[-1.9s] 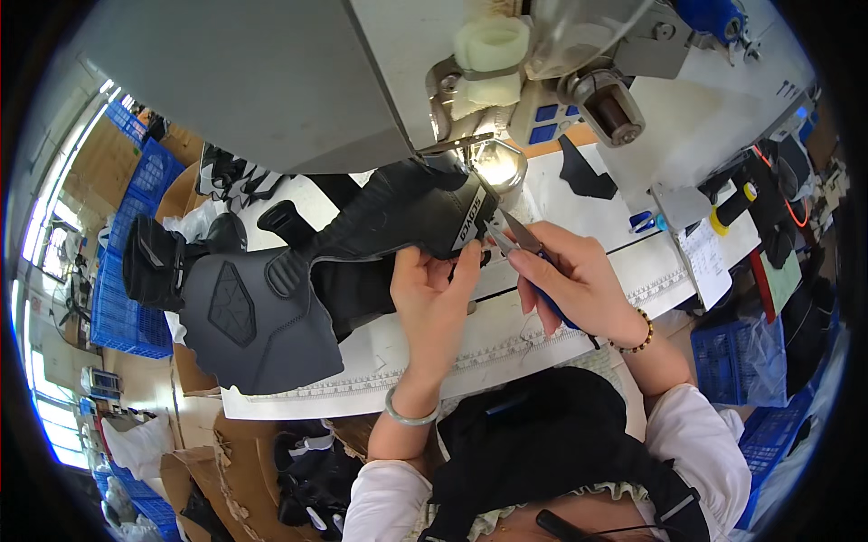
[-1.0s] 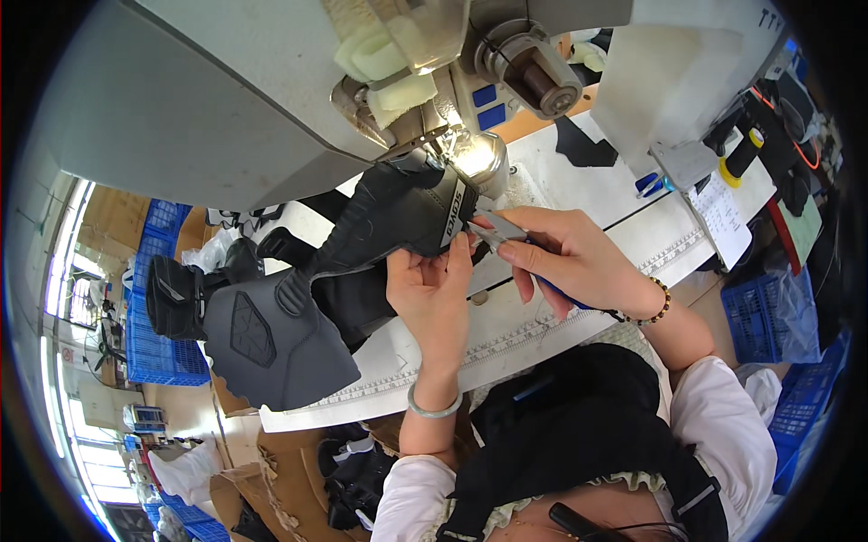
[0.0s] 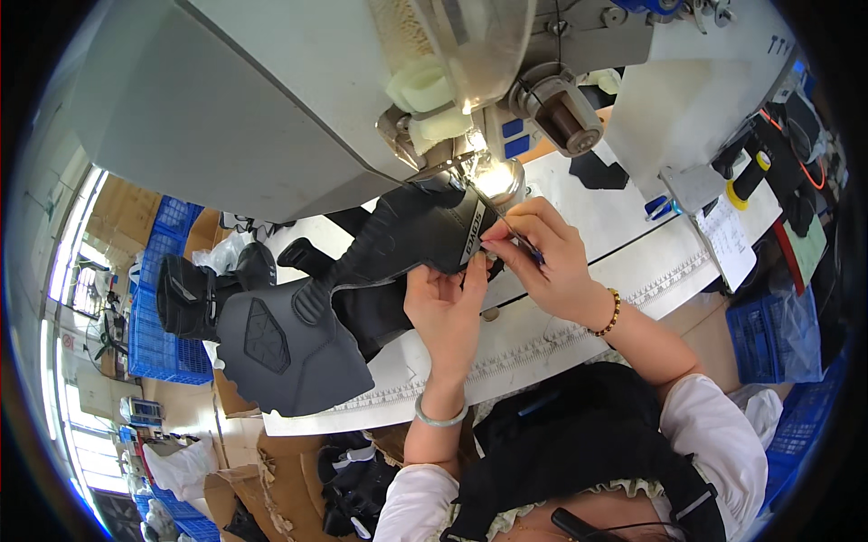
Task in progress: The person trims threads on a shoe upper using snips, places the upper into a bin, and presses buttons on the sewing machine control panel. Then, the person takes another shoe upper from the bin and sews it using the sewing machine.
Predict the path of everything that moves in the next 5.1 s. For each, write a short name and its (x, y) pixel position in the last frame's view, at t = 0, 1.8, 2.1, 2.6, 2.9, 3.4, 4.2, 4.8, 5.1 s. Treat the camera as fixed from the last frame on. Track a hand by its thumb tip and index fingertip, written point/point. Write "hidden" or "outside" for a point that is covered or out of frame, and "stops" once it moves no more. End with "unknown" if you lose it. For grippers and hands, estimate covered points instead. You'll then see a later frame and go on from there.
black boot upper: (346, 274) (329, 271) (330, 264) (329, 259) (326, 260) (325, 262) stops
blue-handled thread snips: (522, 241) (507, 207) (500, 208) (498, 206) (499, 204) (498, 206) (495, 208) (493, 204) (514, 221)
left hand: (476, 255)/(461, 244) (454, 224)/(466, 218) (461, 219)/(467, 217) (456, 215)/(467, 216) (449, 209)/(463, 210) (447, 207)/(464, 210) (441, 204)/(452, 206) (435, 198)/(451, 206) (436, 197)/(451, 204)
right hand: (489, 251)/(498, 231) (534, 222)/(521, 199) (531, 225)/(526, 201) (527, 222)/(528, 199) (521, 213)/(529, 194) (527, 219)/(531, 198) (524, 227)/(525, 210) (520, 222)/(526, 211) (526, 237)/(521, 208)

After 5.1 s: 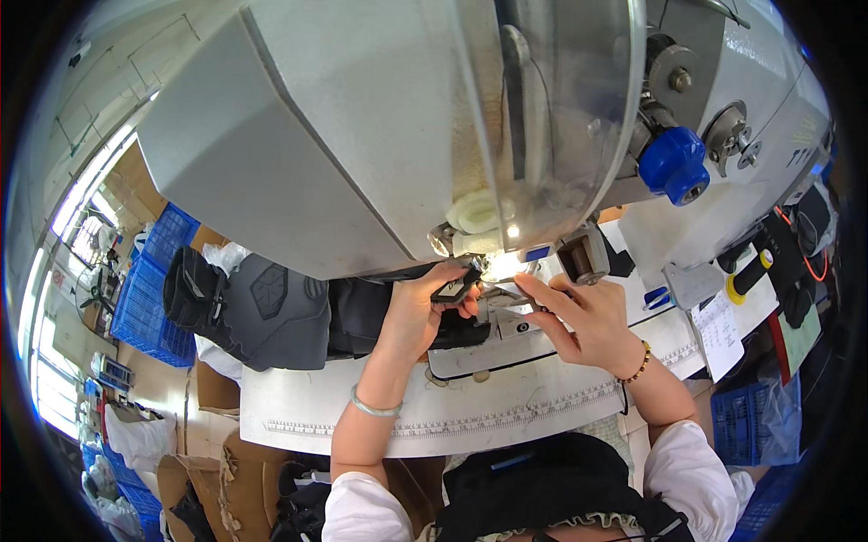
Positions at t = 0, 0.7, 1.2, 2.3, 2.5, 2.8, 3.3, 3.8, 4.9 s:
black boot upper: (336, 305) (342, 321) (343, 323) (386, 396) (393, 399) (392, 395) (392, 396) (392, 396) (425, 403)
blue-handled thread snips: (521, 301) (507, 328) (500, 329) (525, 304) (527, 305) (526, 305) (528, 314) (463, 397) (518, 341)
left hand: (455, 264)/(467, 273) (441, 267)/(464, 269) (444, 271)/(462, 262) outside (309, 527)/(321, 503) (455, 294)/(423, 263) (471, 285)/(466, 270) (455, 274)/(456, 278) (460, 289)/(470, 272)
right hand: (529, 317)/(529, 290) (519, 327)/(486, 285) (513, 326)/(477, 286) (488, 321)/(493, 342) (492, 316)/(496, 337) (494, 315)/(494, 330) (492, 322)/(490, 331) (473, 400)/(462, 379) (509, 313)/(493, 300)

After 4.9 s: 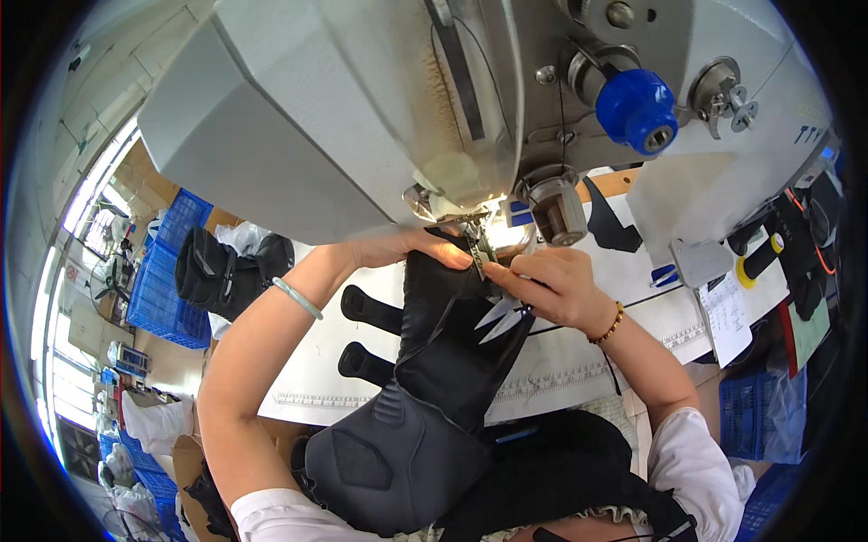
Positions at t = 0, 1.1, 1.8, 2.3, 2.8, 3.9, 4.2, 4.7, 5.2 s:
black boot upper: (423, 373) (420, 367) (408, 358) (406, 357) (399, 352) (400, 356) (400, 362) stops
blue-handled thread snips: (515, 312) (512, 303) (510, 307) (509, 299) (504, 295) (524, 251) (518, 249) (513, 250) (530, 256)
left hand: (460, 259)/(471, 242) (453, 245)/(444, 230) (434, 245)/(424, 213) (431, 235)/(416, 206) (426, 229)/(406, 203) (462, 249)/(436, 216) (470, 252)/(453, 207) (471, 249)/(461, 220) (466, 251)/(461, 218)
right hand: (508, 283)/(489, 270) (519, 292)/(491, 266) (513, 289)/(483, 270) (519, 289)/(487, 267) (519, 286)/(483, 254) (532, 268)/(556, 261) (524, 264)/(544, 250) (521, 265)/(540, 239) (516, 268)/(538, 249)

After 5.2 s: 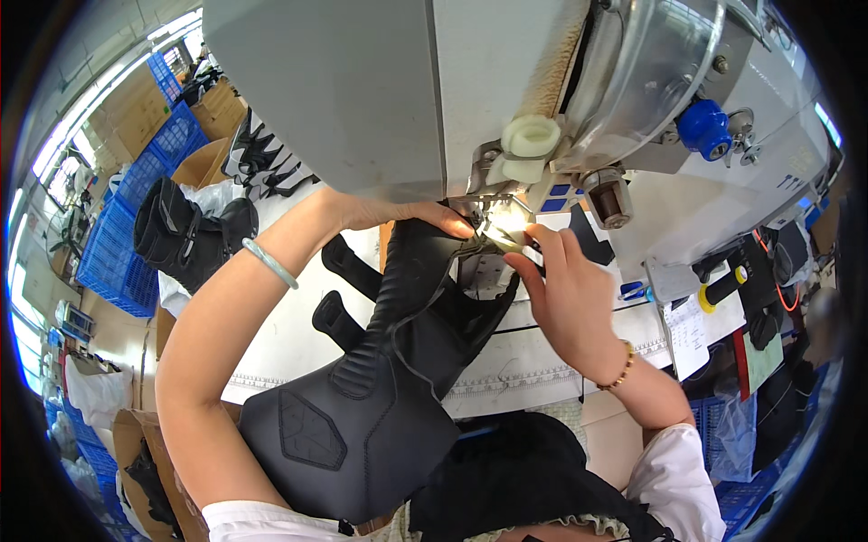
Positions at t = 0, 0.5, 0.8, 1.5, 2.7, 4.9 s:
black boot upper: (385, 350) (386, 347) (385, 348) (385, 345) (402, 351) (405, 352)
blue-handled thread snips: (526, 251) (546, 278) (515, 270) (535, 279) (507, 271) hidden
left hand: (468, 236)/(463, 204) (469, 235)/(460, 203) (469, 233)/(467, 201) (464, 229)/(457, 198) (446, 269)/(466, 240) (417, 244)/(376, 223)
right hand: (510, 261)/(535, 245) (507, 282)/(529, 246) (520, 249)/(486, 232) (533, 270)/(522, 235) (498, 260)/(501, 241) unknown

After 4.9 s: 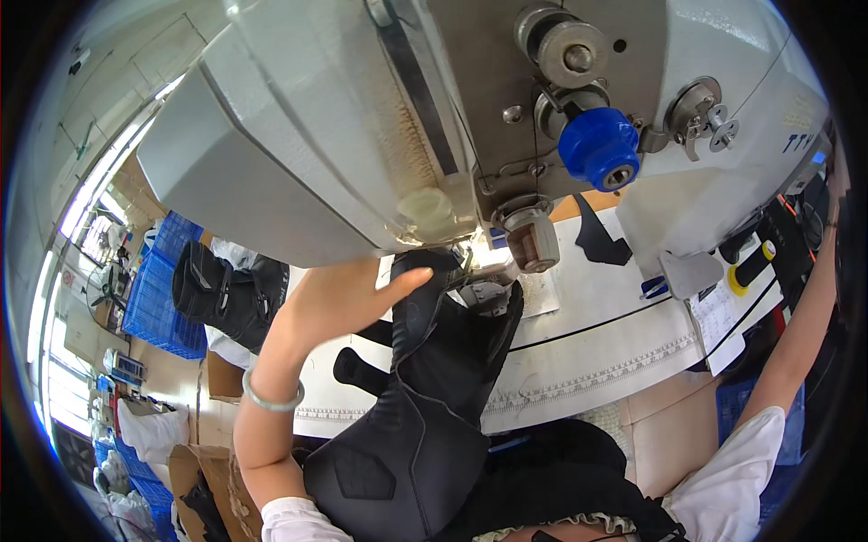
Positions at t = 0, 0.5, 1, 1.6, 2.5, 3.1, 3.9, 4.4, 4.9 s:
black boot upper: (414, 379) (411, 375) (409, 376) (411, 386) (425, 393) stops
blue-handled thread snips: hidden hidden hidden hidden (525, 286) (538, 310) (510, 330) (512, 330) (525, 296)
left hand: (413, 281)/(377, 265) (459, 292)/(432, 256) (459, 289)/(447, 234) (447, 294)/(442, 218) (435, 273)/(421, 254) (446, 300)/(444, 225) (448, 296)/(440, 229) stops

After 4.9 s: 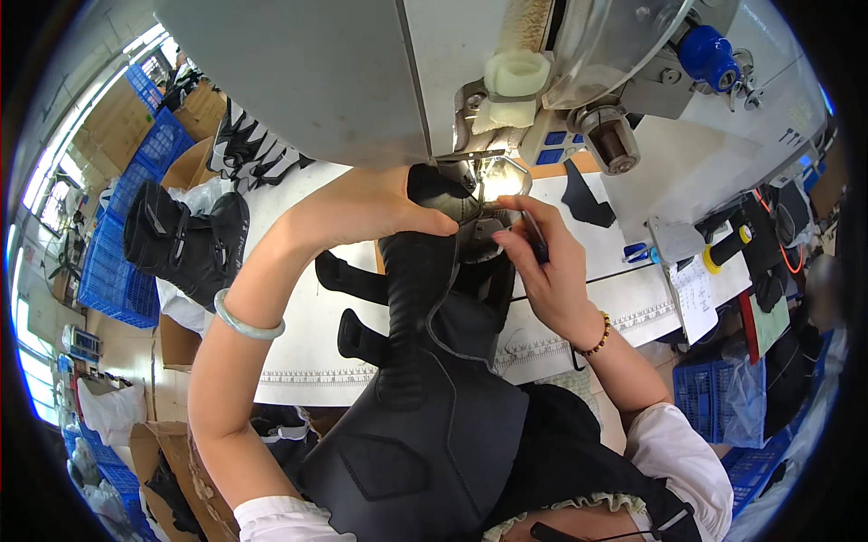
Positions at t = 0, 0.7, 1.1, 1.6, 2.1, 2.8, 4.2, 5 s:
black boot upper: (418, 347) (413, 344) (415, 347) (414, 347) (418, 345) (395, 327) (403, 325) (401, 332)
blue-handled thread snips: (534, 237) (519, 262) (507, 235) (524, 259) (506, 262) (484, 269) (489, 265) (478, 260)
left hand: (449, 232)/(433, 160) (445, 218)/(434, 145) (446, 220)/(437, 160) (438, 218)/(431, 145) (446, 199)/(445, 195) (412, 169)/(409, 144) (427, 184)/(436, 169) (440, 196)/(440, 170)
right hand: (506, 230)/(507, 197) (480, 259)/(491, 240) (477, 245)/(487, 222) (485, 266)/(501, 261) (503, 250)/(480, 215) (477, 260)/(469, 217) (476, 249)/(471, 212) (475, 254)/(463, 209)

